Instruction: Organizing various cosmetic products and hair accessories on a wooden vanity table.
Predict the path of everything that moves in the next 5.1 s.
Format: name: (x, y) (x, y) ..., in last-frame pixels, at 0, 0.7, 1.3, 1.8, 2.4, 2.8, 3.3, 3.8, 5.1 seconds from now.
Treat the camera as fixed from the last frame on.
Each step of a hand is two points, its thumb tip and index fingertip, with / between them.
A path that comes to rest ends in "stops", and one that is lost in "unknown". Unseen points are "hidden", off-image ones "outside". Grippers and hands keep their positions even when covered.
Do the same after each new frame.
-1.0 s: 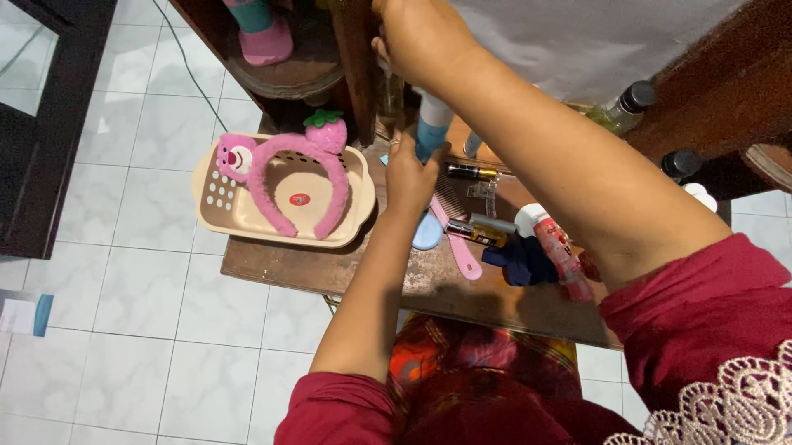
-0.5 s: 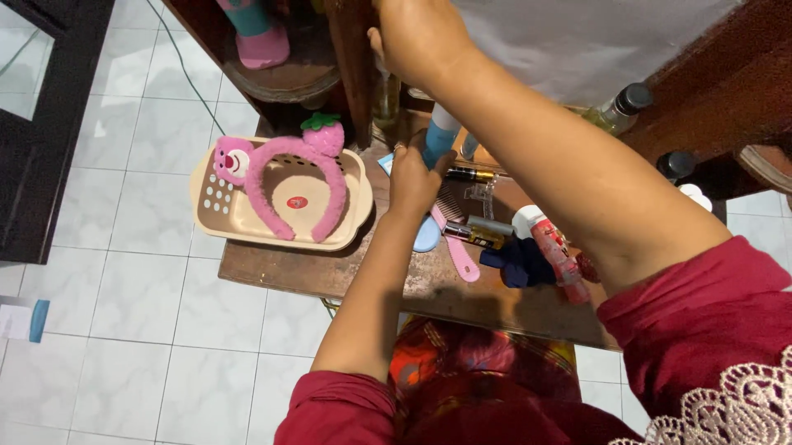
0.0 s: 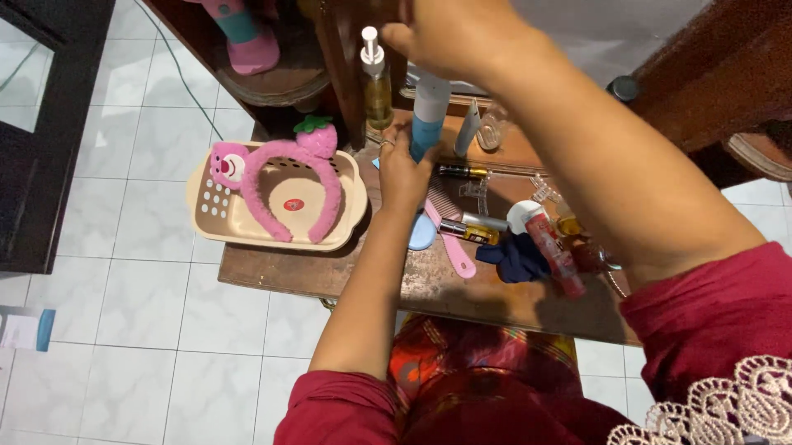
blue bottle with white cap: (428, 117) (415, 97) (405, 94) stops
pink perfume bottle with silver cap: (595, 257) (595, 257) (595, 257) (595, 257) (595, 257) (595, 257) (595, 257) (593, 257) (516, 197)
yellow-green bottle with black cap: (616, 95) (616, 95) (616, 95) (616, 95) (616, 95) (616, 95) (616, 95) (616, 95) (592, 122)
left hand: (439, 145)/(414, 131) (420, 140)/(394, 106) (415, 142)/(393, 113) (415, 140)/(390, 113) (422, 212)/(410, 194) (420, 214)/(411, 195) (520, 255)/(524, 236) (572, 283)/(581, 246) (542, 213)/(527, 181)
right hand: (387, 36)/(419, 33) (427, 90)/(417, 52) (413, 85)/(399, 50) (417, 92)/(404, 36) (501, 243)/(494, 213) (645, 268)/(647, 248) (598, 274)/(644, 250) (585, 278)/(623, 253) (610, 97)/(620, 59)

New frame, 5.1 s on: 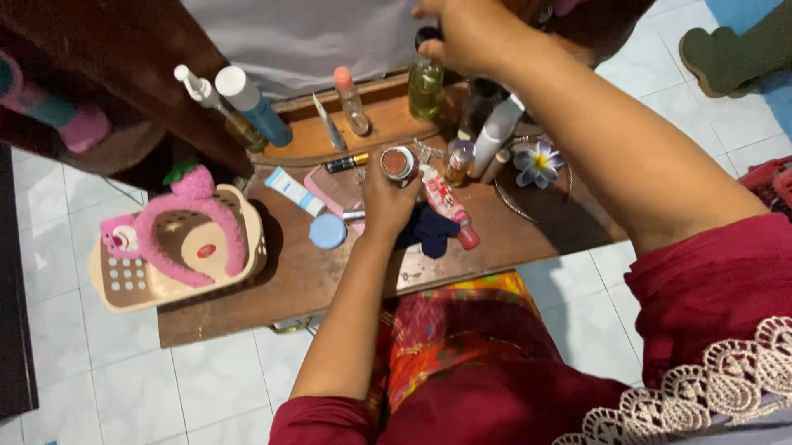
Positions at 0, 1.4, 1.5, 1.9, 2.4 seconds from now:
pink perfume bottle with silver cap: (397, 168) (431, 105) (432, 106) (412, 122) (424, 157)
yellow-green bottle with black cap: (426, 79) (461, 76) stops
left hand: (420, 174)/(394, 151) (458, 117)/(437, 94) (458, 117)/(437, 96) (438, 138)/(410, 105) (436, 177)/(430, 157)
right hand: (422, 53)/(417, 17) (473, 45)/(452, 33) (475, 44)/(456, 32) (483, 66)/(458, 46) (459, 182)/(444, 139)

